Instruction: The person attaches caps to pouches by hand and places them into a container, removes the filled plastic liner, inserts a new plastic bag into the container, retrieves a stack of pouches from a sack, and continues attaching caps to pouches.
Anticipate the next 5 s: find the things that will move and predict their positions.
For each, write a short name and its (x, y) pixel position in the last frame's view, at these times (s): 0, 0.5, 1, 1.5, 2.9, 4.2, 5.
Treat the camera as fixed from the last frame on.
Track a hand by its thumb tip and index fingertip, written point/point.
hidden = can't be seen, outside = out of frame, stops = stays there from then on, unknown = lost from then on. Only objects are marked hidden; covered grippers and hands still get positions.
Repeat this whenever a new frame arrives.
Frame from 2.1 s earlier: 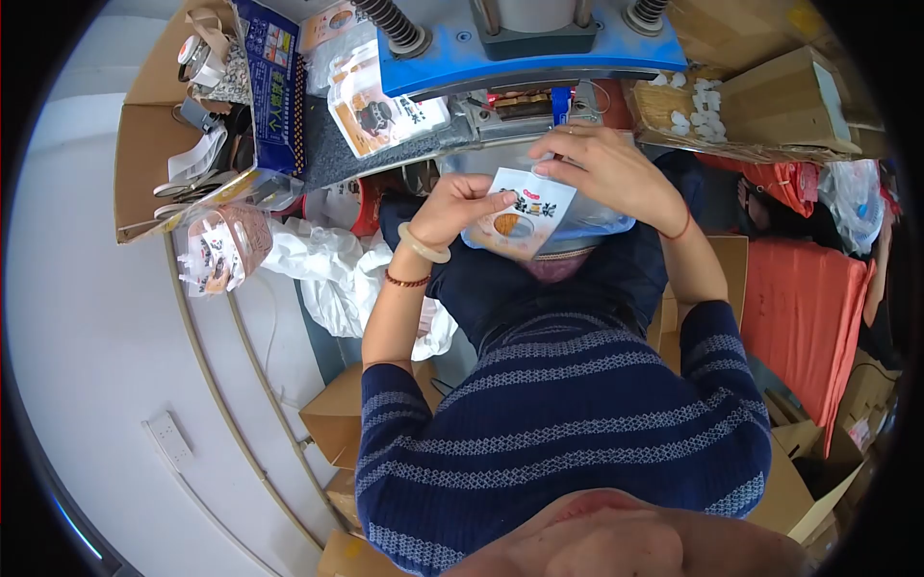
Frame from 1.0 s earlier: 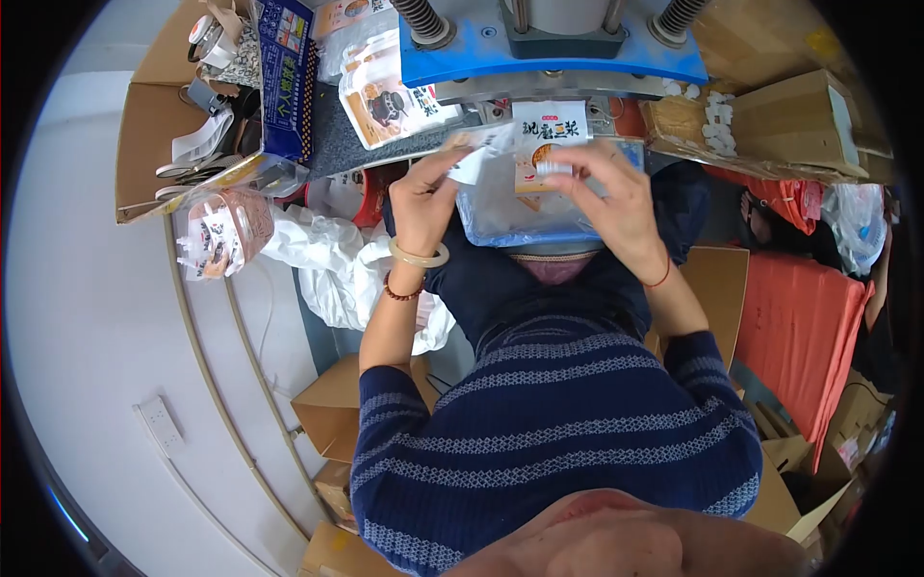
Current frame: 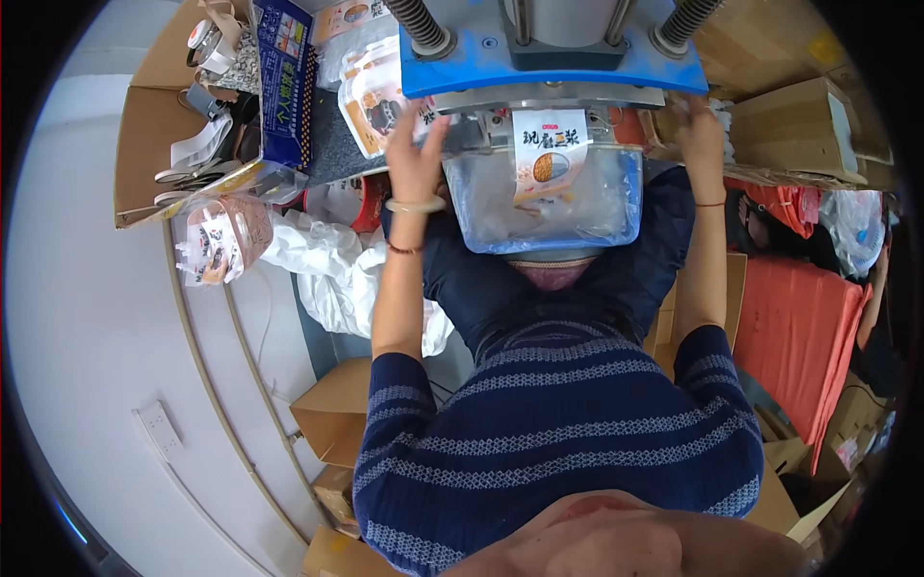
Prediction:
printed white pouch: (390, 114) (488, 160) (550, 203) (549, 166) hidden hidden hidden
printed white pouch: hidden hidden hidden (404, 116) (535, 223) (549, 169) hidden
printed white pouch: hidden hidden hidden hidden (422, 150) (491, 158) (558, 170)
white plastic spout cap: hidden (546, 171) (575, 140) hidden hidden hidden hidden
left hand: (447, 120)/(424, 100) (473, 182)/(470, 165) (543, 181)/(552, 178) (535, 137)/(542, 136) (529, 214)/(534, 214) (460, 185)/(463, 163) (534, 147)/(544, 148)
right hand: (679, 106)/(679, 91) (550, 185)/(550, 160) (582, 141)/(577, 129) (653, 118)/(659, 103) (566, 177)/(558, 156) (574, 191)/(570, 170) (679, 113)/(679, 104)

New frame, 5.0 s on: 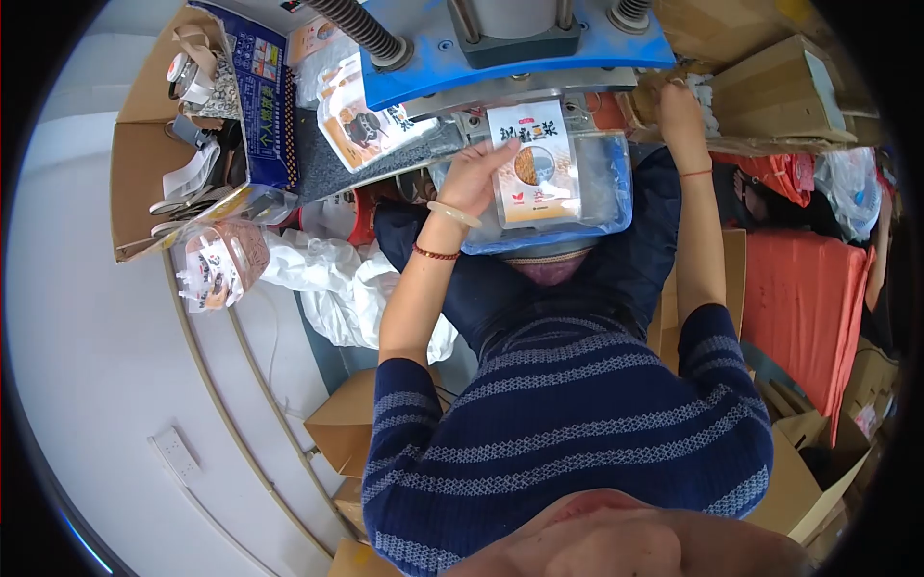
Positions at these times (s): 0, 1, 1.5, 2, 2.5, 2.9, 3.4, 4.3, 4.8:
printed white pouch: (372, 124) (510, 214) (527, 161) (523, 147) hidden hidden hidden hidden hidden
printed white pouch: hidden hidden (375, 129) (408, 158) (513, 215) (530, 163) (525, 146) hidden hidden
printed white pouch: hidden hidden hidden hidden hidden (373, 128) (398, 161) (531, 162) (510, 172)
printed white pouch: hidden hidden hidden hidden hidden hidden hidden (373, 130) (395, 152)
white plastic spout cap: hidden hidden hidden (571, 155) (536, 165) hidden hidden hidden hidden
left hand: (510, 143)/(522, 143) (503, 215)/(506, 218) (509, 141)/(520, 143) (405, 180)/(409, 159) (512, 202)/(516, 211) (512, 143)/(521, 145) (405, 179)/(410, 160) (514, 132)/(526, 136) (424, 176)/(417, 147)
right hand: (656, 92)/(656, 82) (540, 164)/(532, 145) (648, 91)/(655, 83) (580, 166)/(574, 149) (538, 163)/(533, 141) (639, 77)/(635, 63) (653, 117)/(653, 101) (640, 95)/(644, 92) (677, 89)/(674, 72)

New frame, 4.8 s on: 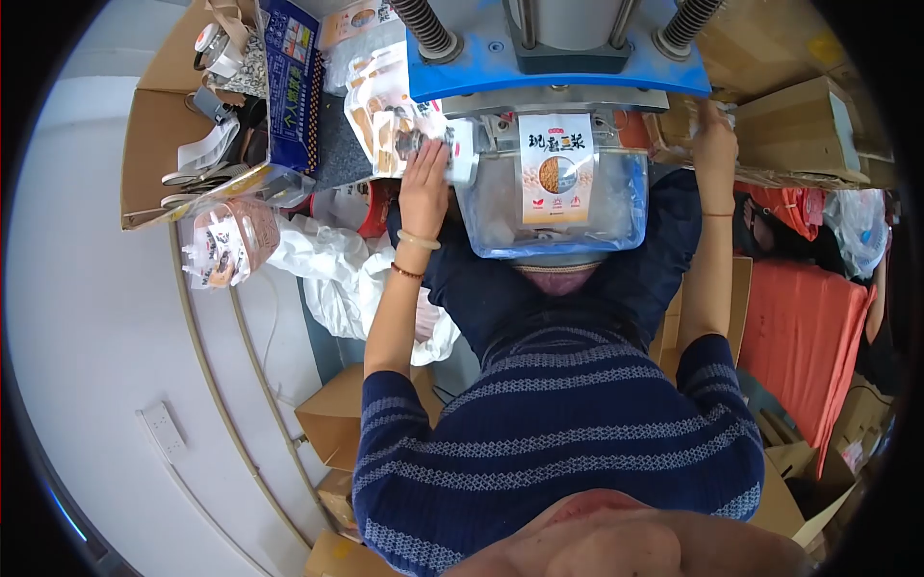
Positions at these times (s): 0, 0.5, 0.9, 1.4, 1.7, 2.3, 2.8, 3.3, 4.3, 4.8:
printed white pouch: (423, 147) (520, 165) (540, 233) (543, 170) (547, 186) (559, 171) (554, 162) (554, 162) hidden hidden
printed white pouch: hidden hidden hidden hidden hidden (410, 121) (414, 133) (511, 177) (556, 164) (556, 164)
printed white pouch: hidden hidden hidden hidden hidden hidden hidden (407, 123) (419, 132) (510, 177)
white plastic spout cap: hidden (573, 154) (555, 170) (570, 164) (581, 160) hidden hidden (560, 127) hidden hidden
white plastic spout cap: hidden hidden hidden hidden hidden hidden hidden (565, 171) (561, 136) (559, 120)
left hand: (448, 174)/(444, 145) (502, 178)/(504, 163) (536, 194)/(544, 194) (530, 170)/(537, 175) (530, 195)/(530, 182) (535, 138)/(548, 141) (461, 154)/(431, 120) (487, 194)/(495, 173) (461, 162)/(441, 126) (489, 191)/(495, 169)
right hand: (704, 116)/(702, 99) (573, 168)/(569, 137) (561, 176)/(563, 164) (543, 209)/(540, 193) (583, 171)/(583, 147) (665, 132)/(672, 115) (673, 107)/(674, 97) (575, 183)/(569, 162) (687, 106)/(696, 95) (575, 181)/(564, 153)

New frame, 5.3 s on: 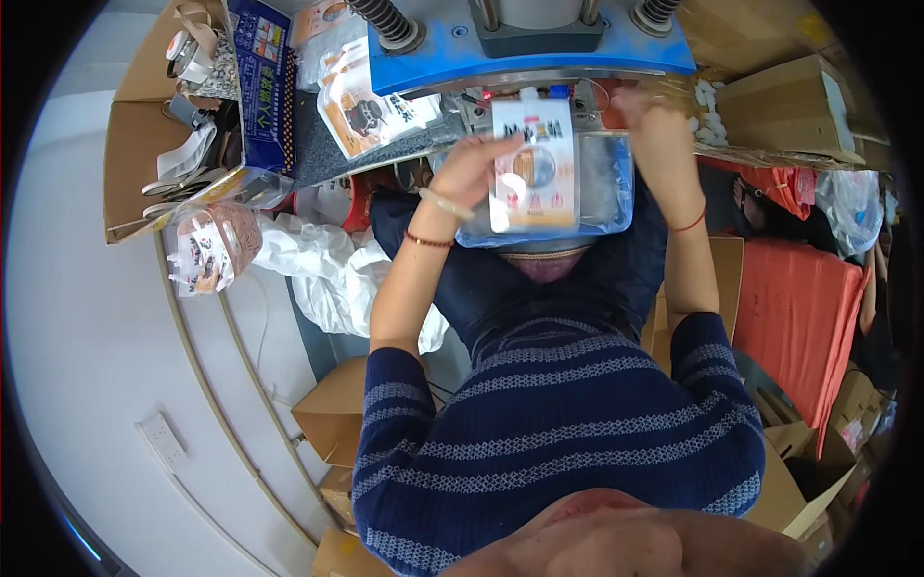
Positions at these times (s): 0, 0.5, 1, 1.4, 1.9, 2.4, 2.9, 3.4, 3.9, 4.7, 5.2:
printed white pouch: (378, 115) (402, 132) (482, 162) (522, 185) (519, 152) (528, 208) (535, 154) (533, 148) (533, 148) hidden hidden
printed white pouch: hidden hidden hidden hidden hidden hidden (376, 115) (402, 143) (408, 133) (502, 165) (530, 197)
white plastic spout cap: hidden (679, 94) (520, 146) (564, 114) (524, 191) (552, 164) hidden hidden hidden hidden hidden
white plastic spout cap: hidden hidden hidden hidden hidden hidden hidden hidden hidden (564, 146) (541, 120)
left hand: (516, 142)/(527, 143) (427, 159)/(417, 129) (458, 175)/(460, 154) (512, 168)/(520, 163) (505, 165)/(509, 156) (524, 196)/(530, 193) (512, 126)/(524, 126) (418, 163)/(422, 135) (414, 160)/(424, 134) (501, 175)/(501, 160) (522, 169)/(532, 169)
right hand: (621, 109)/(621, 88) (679, 95)/(682, 80) (525, 163)/(517, 137) (569, 121)/(565, 102) (526, 202)/(521, 185) (555, 157)/(551, 139) (665, 76)/(677, 64) (648, 77)/(654, 62) (661, 91)/(665, 76) (566, 156)/(561, 137) (571, 117)/(573, 99)

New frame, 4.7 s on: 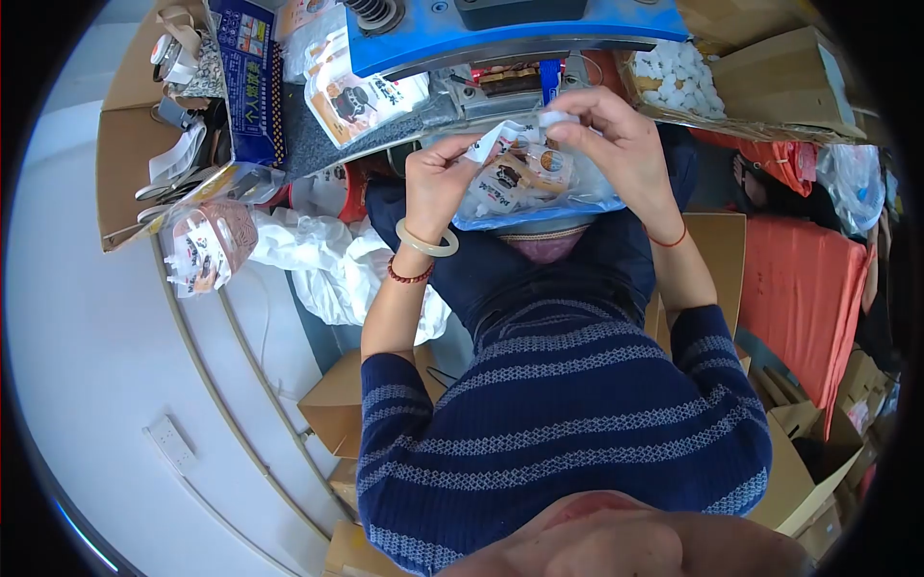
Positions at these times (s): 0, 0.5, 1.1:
printed white pouch: (494, 143) (525, 174) (527, 123)
white plastic spout cap: (556, 118) (532, 95) hidden
left hand: (492, 153)/(493, 138) (514, 146)/(525, 146) (412, 108)/(378, 88)
right hand: (558, 128)/(552, 109) (562, 90)/(563, 73) (644, 78)/(642, 64)

